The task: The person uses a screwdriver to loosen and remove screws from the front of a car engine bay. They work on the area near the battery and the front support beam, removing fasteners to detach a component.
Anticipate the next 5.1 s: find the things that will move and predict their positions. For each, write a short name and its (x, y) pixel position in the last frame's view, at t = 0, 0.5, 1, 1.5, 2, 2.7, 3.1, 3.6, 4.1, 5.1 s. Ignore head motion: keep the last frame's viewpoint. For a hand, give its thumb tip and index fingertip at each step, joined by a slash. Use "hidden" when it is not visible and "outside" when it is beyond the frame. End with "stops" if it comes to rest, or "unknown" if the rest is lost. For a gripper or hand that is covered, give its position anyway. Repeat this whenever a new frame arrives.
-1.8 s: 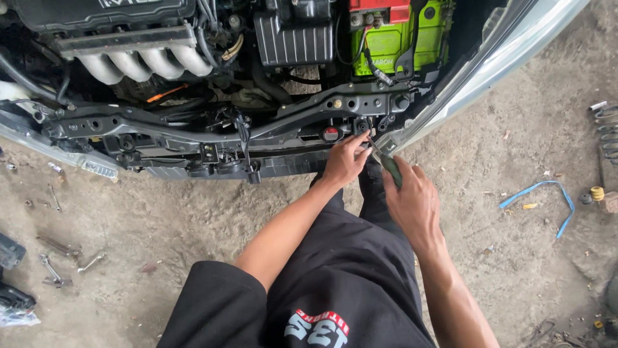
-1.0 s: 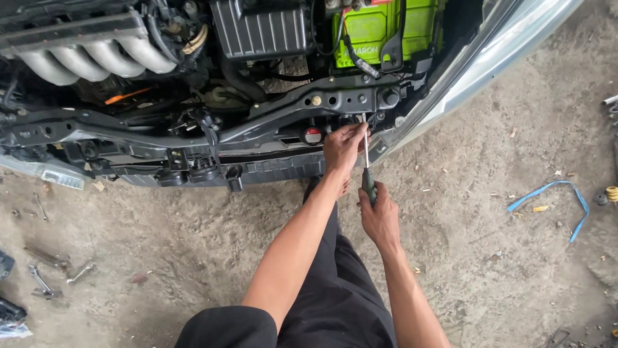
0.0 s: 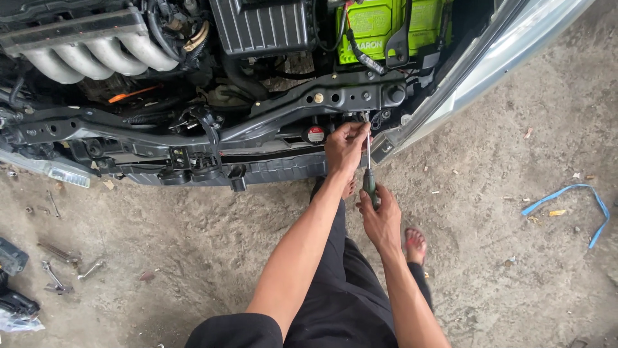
right hand: (363, 190)/(371, 183) (363, 195)/(371, 188) (374, 193)/(378, 190) (395, 187)/(372, 188) (371, 192)/(381, 189) (372, 192)/(385, 188) (377, 191)/(389, 188) (379, 193)/(383, 192) (382, 193)/(383, 193) (379, 193)/(370, 193)

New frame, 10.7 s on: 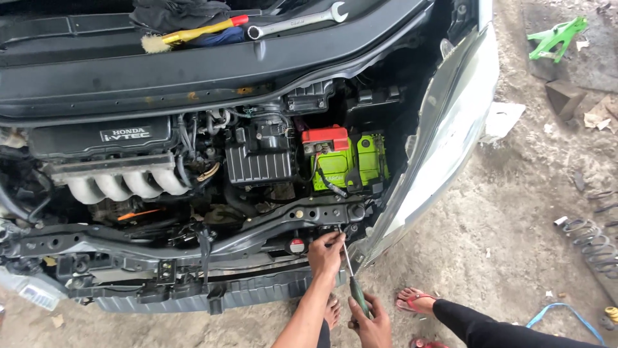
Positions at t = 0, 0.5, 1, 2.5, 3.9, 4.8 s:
green-handled screwdriver: (352, 278) (353, 277) hidden (352, 277) (349, 276) (337, 278)
left hand: (345, 236)/(342, 233) (347, 235)/(344, 232) (346, 232)/(344, 232) (345, 235)/(341, 233) (346, 232)/(337, 231) (331, 236)/(328, 234)

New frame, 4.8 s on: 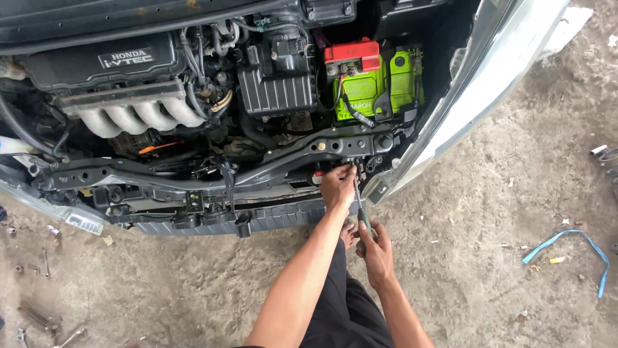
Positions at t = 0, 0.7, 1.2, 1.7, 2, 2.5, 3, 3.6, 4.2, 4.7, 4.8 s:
right hand: (361, 226)/(363, 230) (360, 225)/(360, 228) (366, 221)/(355, 226) (370, 224)/(359, 229) (374, 222)/(361, 229) (368, 224)/(352, 228) (359, 227)/(358, 231) (370, 226)/(352, 228) (359, 231)/(358, 233) (374, 227)/(363, 231) (370, 226)/(371, 233)

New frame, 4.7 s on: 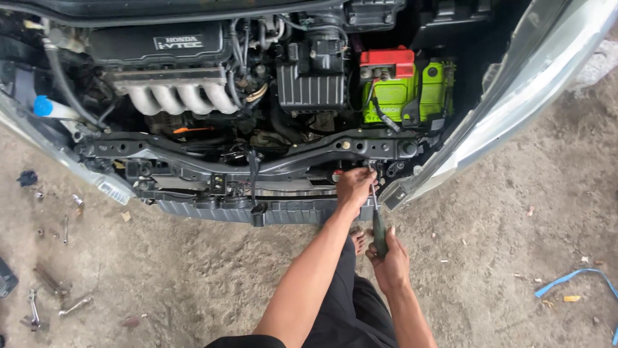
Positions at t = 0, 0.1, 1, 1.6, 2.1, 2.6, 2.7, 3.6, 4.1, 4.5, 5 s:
green-handled screwdriver: (376, 213) (378, 211) (244, 224) (192, 214) (193, 213) (189, 211) (186, 209) (159, 187) (161, 187) (160, 186) (164, 189)
left hand: (377, 172)/(374, 169) (377, 172)/(376, 170) (242, 212)/(235, 189) (215, 205)/(214, 183) (220, 207)/(222, 188) (214, 206)/(217, 187) (218, 203)/(221, 187) (218, 190)/(226, 183) (219, 191)/(227, 182) (213, 191)/(224, 183) (213, 188)/(220, 182)
right hand: (388, 226)/(377, 230) (385, 225)/(385, 232) (246, 242)/(258, 230) (188, 225)/(201, 210) (188, 226)/(200, 210) (186, 225)/(195, 209) (183, 224)/(189, 207) (151, 188)/(168, 185) (154, 189)/(172, 181) (156, 187)/(172, 181) (153, 192)/(175, 191)

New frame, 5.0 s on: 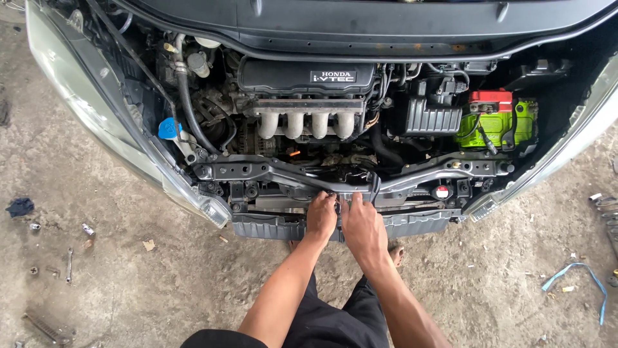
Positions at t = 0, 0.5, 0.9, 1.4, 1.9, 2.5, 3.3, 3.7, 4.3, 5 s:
green-handled screwdriver: (348, 202) (349, 202) (348, 202) (349, 207) (354, 208) (354, 204) (322, 203) (216, 188) (200, 182) (171, 147)
left hand: (332, 203)/(335, 197) (333, 203)/(334, 201) (331, 203)/(334, 198) (331, 204)/(333, 196) (332, 203)/(333, 196) (336, 203)/(333, 195) (317, 201)/(317, 201) (216, 192)/(212, 174) (209, 193)/(208, 167) (218, 172)/(218, 170)
right hand: (343, 205)/(353, 204) (342, 201)/(353, 199) (345, 199)/(355, 197) (345, 216)/(355, 204) (352, 210)/(360, 206) (351, 210)/(359, 200) (316, 208)/(325, 198) (217, 199)/(222, 183) (198, 193)/(208, 181) (163, 141)/(185, 141)

